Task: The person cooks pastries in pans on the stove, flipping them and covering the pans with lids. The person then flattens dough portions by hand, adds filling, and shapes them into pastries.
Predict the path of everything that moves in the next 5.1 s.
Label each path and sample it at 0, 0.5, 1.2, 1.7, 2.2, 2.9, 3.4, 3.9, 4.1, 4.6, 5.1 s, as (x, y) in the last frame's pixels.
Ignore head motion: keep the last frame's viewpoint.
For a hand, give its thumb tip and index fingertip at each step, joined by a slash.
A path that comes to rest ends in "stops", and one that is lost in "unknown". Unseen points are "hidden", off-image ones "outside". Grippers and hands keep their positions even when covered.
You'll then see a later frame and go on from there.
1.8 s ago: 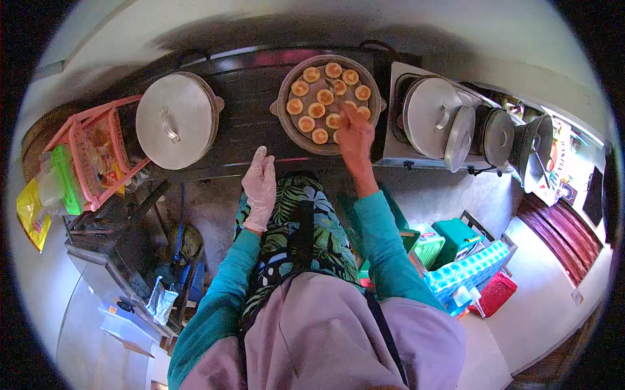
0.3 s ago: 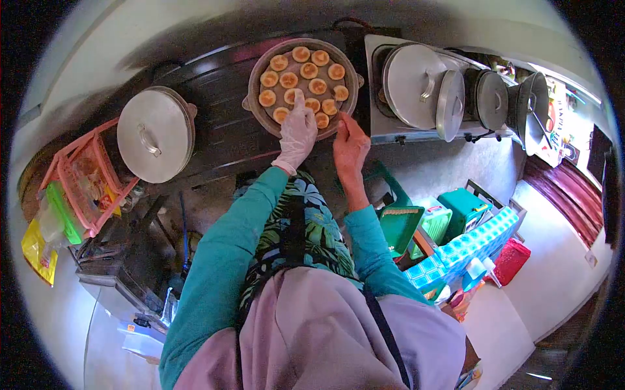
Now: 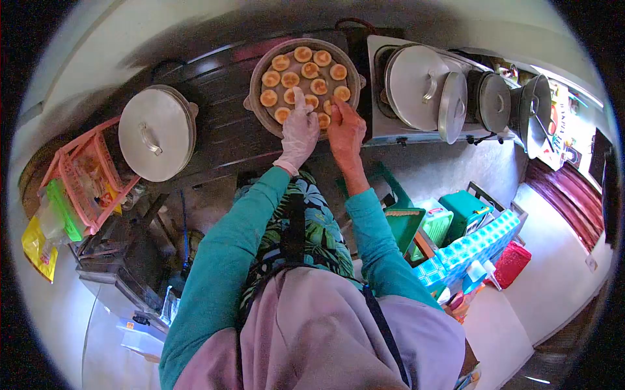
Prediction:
round metal lid: (452, 107) (452, 107) (452, 107) (452, 107) (452, 107) (452, 107) (451, 106) (461, 114) (447, 111) (298, 93) (299, 90)
small metal spatula: (331, 99) (340, 87) (342, 114) (344, 113) (301, 125) hidden hidden (480, 98) (440, 87) (276, 80) (295, 74)
left hand: (313, 113)/(303, 92) (288, 124)/(277, 106) (324, 126)/(316, 101) (322, 130)/(312, 105) (282, 122)/(271, 103) (293, 111)/(289, 84) (306, 88)/(307, 65) (313, 101)/(305, 74) (271, 118)/(245, 97) (223, 199)/(205, 180) (177, 221)/(165, 209)
right hand: (332, 108)/(335, 96) (348, 104)/(349, 96) (353, 134)/(353, 124) (354, 140)/(354, 129) (311, 145)/(309, 132) (453, 112)/(458, 120) (453, 105)/(459, 113) (467, 115)/(470, 122) (453, 118)/(457, 120) (296, 100)/(308, 98) (302, 91)/(316, 84)

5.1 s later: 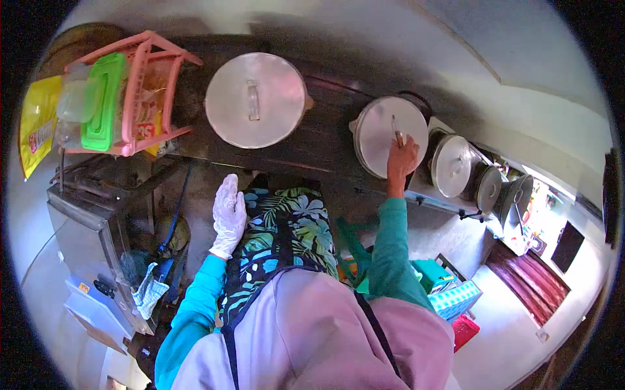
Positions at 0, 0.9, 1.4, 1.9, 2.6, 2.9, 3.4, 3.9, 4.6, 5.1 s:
round metal lid: (255, 100) (437, 156) stops
small metal spatula: (394, 125) (445, 135) (453, 145) (275, 129) (268, 127) (260, 114) (267, 90) (286, 99) (284, 118) (302, 110)
left hand: (240, 195)/(235, 176) (216, 182)/(210, 169) (241, 167)/(235, 156) (244, 119)/(229, 105) (246, 118)/(244, 115) (233, 108)/(229, 103) (237, 97)/(234, 91) (251, 94)/(249, 92) (264, 109)/(258, 99) (284, 114)/(280, 99)
right hand: (395, 139)/(405, 138) (436, 157)/(439, 159) (441, 155)/(443, 156) (283, 141)/(282, 136) (276, 141)/(277, 134) (264, 121)/(264, 112) (272, 104)/(273, 97) (289, 108)/(290, 102) (295, 131)/(295, 125) (309, 125)/(310, 117)

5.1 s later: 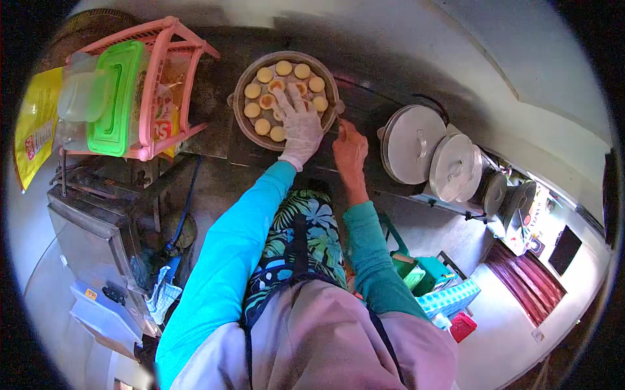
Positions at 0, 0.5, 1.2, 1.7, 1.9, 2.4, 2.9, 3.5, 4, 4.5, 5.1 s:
small metal spatula: (335, 114) (332, 112) (339, 111) (334, 106) (327, 101) (318, 86) (305, 79) (286, 84) (284, 73) (267, 97) (266, 113)
left hand: (316, 117)/(312, 101) (306, 123)/(301, 105) (311, 101)/(303, 81) (307, 100)/(298, 77) (298, 100)/(286, 80) (302, 89)/(292, 75) (284, 80)/(268, 57) (261, 79)/(250, 69) (249, 98)/(238, 85) (250, 96)/(235, 79) (237, 121)/(227, 111)
right hand: (341, 130)/(342, 122) (343, 130)/(341, 122) (347, 126)/(346, 116) (343, 116)/(340, 108) (336, 115)/(335, 109) (330, 102)/(328, 95) (315, 89)/(314, 85) (294, 90)/(294, 83) (294, 94)/(295, 83) (278, 110)/(276, 101) (271, 126)/(272, 119)

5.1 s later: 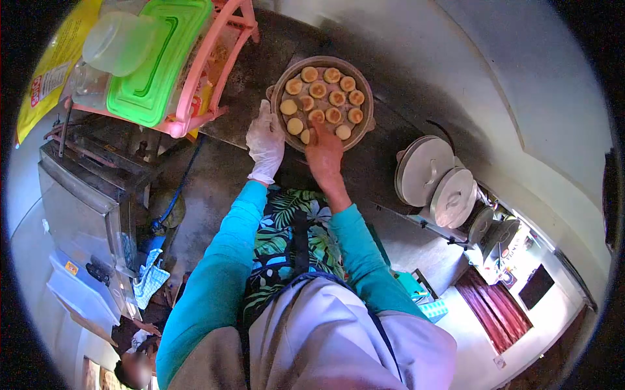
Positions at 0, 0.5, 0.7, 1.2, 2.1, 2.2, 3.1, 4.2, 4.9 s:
small metal spatula: (310, 115) (304, 128) (309, 130) (319, 142) (345, 147) (344, 150) (357, 145) (352, 137) (353, 143)
left hand: (276, 116)/(267, 102) (284, 112)/(276, 95) (282, 116)/(280, 118) (289, 123)/(288, 117) (313, 141)/(316, 122) (318, 143)/(320, 122) (336, 139)/(338, 122) (313, 146)/(320, 128) (318, 147)/(322, 131)
right hand: (312, 130)/(313, 122) (310, 137)/(309, 131) (314, 144)/(314, 137) (324, 154)/(323, 148) (351, 167)/(351, 160) (350, 166)/(349, 160) (366, 167)/(365, 159) (361, 156)/(360, 145) (363, 161)/(361, 151)

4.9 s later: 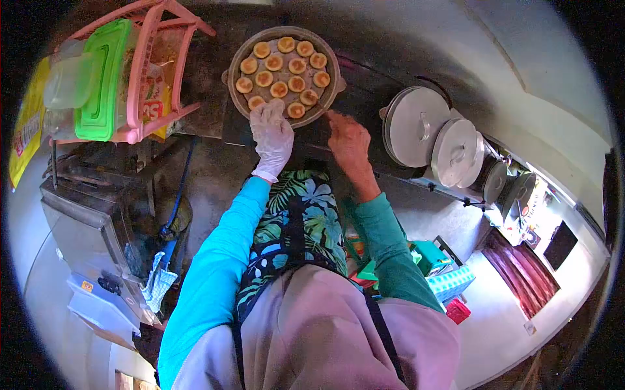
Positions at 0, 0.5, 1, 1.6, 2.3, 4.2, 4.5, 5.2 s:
small metal spatula: (318, 107) (312, 105) (299, 95) (287, 113) (275, 71) (333, 70) (331, 71) (316, 63)
left hand: (282, 119)/(281, 102) (282, 121)/(284, 104) (254, 142)/(257, 125) (243, 153)/(246, 137) (243, 154)/(247, 138) (256, 173)/(262, 159) (245, 171)/(249, 157) (230, 170)/(234, 158)
right hand: (333, 124)/(329, 114) (330, 125)/(324, 111) (321, 116)/(313, 105) (300, 128)/(298, 119) (296, 90)/(293, 79) (334, 97)/(340, 82) (331, 91)/(335, 76) (322, 86)/(324, 73)

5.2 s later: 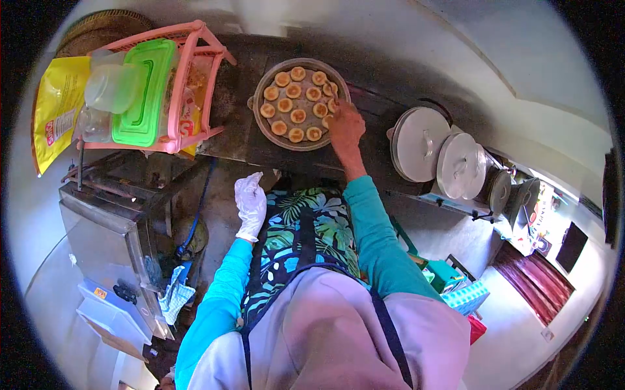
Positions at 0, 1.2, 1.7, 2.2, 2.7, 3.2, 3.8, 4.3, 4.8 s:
small metal spatula: (332, 91) (284, 96) (358, 117) (279, 129) (280, 124) (288, 117) (292, 142) (294, 137) (312, 147)
small round pastry: (330, 89) (341, 104) stops
small round pastry: (296, 135) (296, 135) (296, 135) (282, 127) stops
right hand: (337, 111)/(339, 100) (295, 113)/(293, 97) (361, 138)/(361, 128) (287, 141)/(286, 133) (288, 142)/(288, 130) (300, 143)/(298, 131) (301, 160)/(298, 149) (304, 158)/(302, 143) (322, 167)/(320, 156)

